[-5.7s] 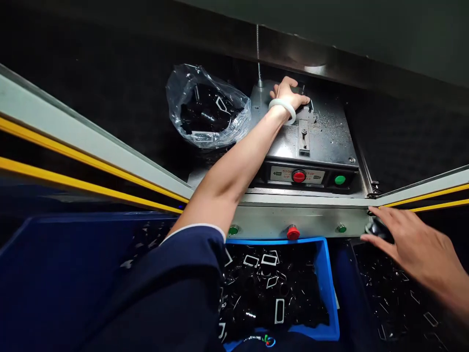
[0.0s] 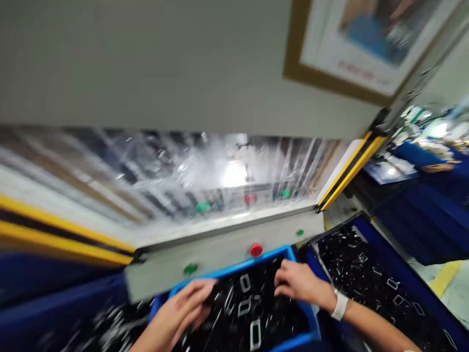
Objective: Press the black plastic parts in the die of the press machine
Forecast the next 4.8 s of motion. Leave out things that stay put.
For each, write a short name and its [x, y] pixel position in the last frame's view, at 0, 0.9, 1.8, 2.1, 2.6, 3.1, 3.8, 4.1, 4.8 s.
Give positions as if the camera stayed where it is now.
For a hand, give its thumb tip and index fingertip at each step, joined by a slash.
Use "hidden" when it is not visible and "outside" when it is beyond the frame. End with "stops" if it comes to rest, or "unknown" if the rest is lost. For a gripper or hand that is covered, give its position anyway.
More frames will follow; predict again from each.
black plastic part with white rim: hidden [238, 239] [237, 136] [240, 145] [240, 145] [240, 145] hidden hidden hidden
black plastic part with white rim: hidden hidden [216, 295] [216, 295] [216, 295] [216, 295] [218, 293] [221, 284] [241, 257]
right hand: [276, 296]/[278, 288] [248, 243]/[231, 246] [307, 231]/[309, 214] [300, 233]/[298, 229] [300, 230]/[299, 230] [301, 229]/[300, 230] [278, 288]/[276, 291] [271, 284]/[273, 288] [239, 263]/[242, 264]

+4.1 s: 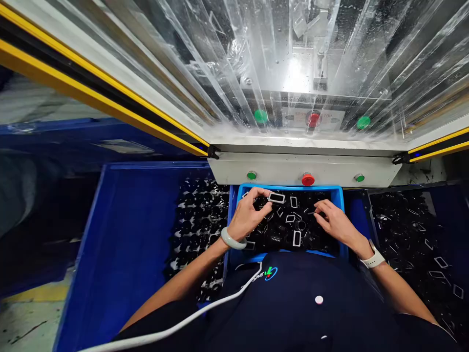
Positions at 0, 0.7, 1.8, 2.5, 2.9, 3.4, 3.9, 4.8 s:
black plastic part with white rim: [276, 198] [298, 186] outside [313, 6] stops
black plastic part with white rim: [249, 198] [249, 198] [249, 198] [249, 198] [250, 200] [252, 202] [279, 193] [295, 190]
left hand: [270, 202]/[269, 198] [296, 191]/[307, 179] [321, 10]/outside [250, 171]/[247, 160] [260, 202]/[259, 203] [256, 206]/[258, 196] [278, 176]/[280, 185] [302, 191]/[298, 192]
right hand: [316, 214]/[316, 217] [295, 190]/[297, 191] [385, 165]/[394, 146] [362, 174]/[361, 174] [338, 192]/[334, 188] [327, 212]/[320, 213] [316, 213]/[319, 209] [312, 192]/[298, 194]

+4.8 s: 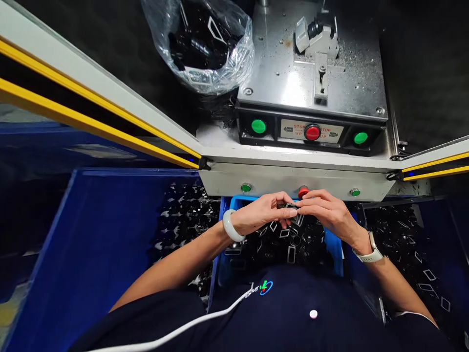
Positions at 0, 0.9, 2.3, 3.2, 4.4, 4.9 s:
black plastic part with white rim: [321, 23] [402, 201] hidden hidden hidden hidden
black plastic part with white rim: [293, 209] [320, 12] hidden hidden hidden hidden
black plastic part with white rim: hidden hidden [274, 213] [295, 210] [328, 9] hidden
left hand: [300, 211]/[295, 209] outside [269, 220]/[277, 216] [297, 213]/[296, 207] unknown
right hand: [310, 211]/[296, 213] [381, 197]/[386, 181] [323, 234]/[315, 233] [299, 216]/[300, 213] [379, 207]/[383, 191] [361, 193]/[356, 191]

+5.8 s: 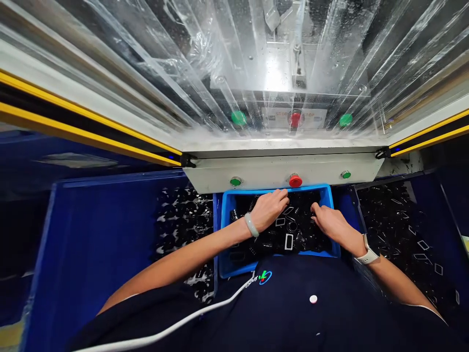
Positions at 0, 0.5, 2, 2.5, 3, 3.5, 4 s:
black plastic part with white rim: [286, 201] [281, 197] outside outside hidden hidden hidden
black plastic part with white rim: hidden hidden hidden hidden hidden [287, 206] [280, 197]
left hand: [285, 203]/[285, 207] [280, 195]/[275, 191] outside [239, 169]/[239, 165] [245, 184]/[248, 174] [286, 210]/[286, 204] [271, 204]/[272, 192]
right hand: [316, 217]/[312, 215] [307, 202]/[307, 193] [340, 116]/[351, 100] [347, 178]/[345, 174] [344, 176]/[341, 175] [308, 204]/[298, 201] [310, 201]/[308, 199]

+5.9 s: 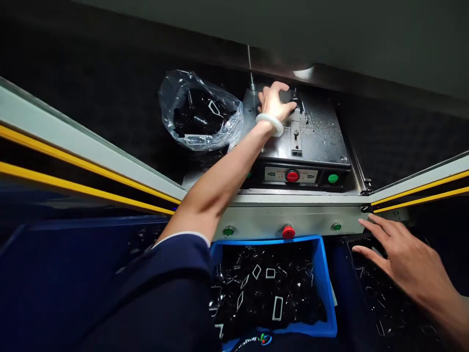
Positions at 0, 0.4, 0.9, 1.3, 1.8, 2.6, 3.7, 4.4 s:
black plastic part with white rim: [289, 96] [293, 111] [293, 111] [293, 111] [293, 111] [293, 111] hidden hidden
black plastic part with white rim: hidden hidden hidden [292, 268] [276, 263] [286, 241] hidden hidden
left hand: [290, 109]/[286, 101] [233, 230]/[233, 220] [242, 234]/[246, 226] [293, 275]/[291, 267] [287, 269]/[282, 256] [292, 244]/[293, 235] unknown
right hand: [355, 245]/[355, 222] [340, 231]/[336, 227] [328, 237]/[323, 234] [302, 273]/[299, 269] [311, 263]/[306, 254] [295, 240]/[297, 237] [352, 240]/[351, 221] [341, 223]/[336, 224]

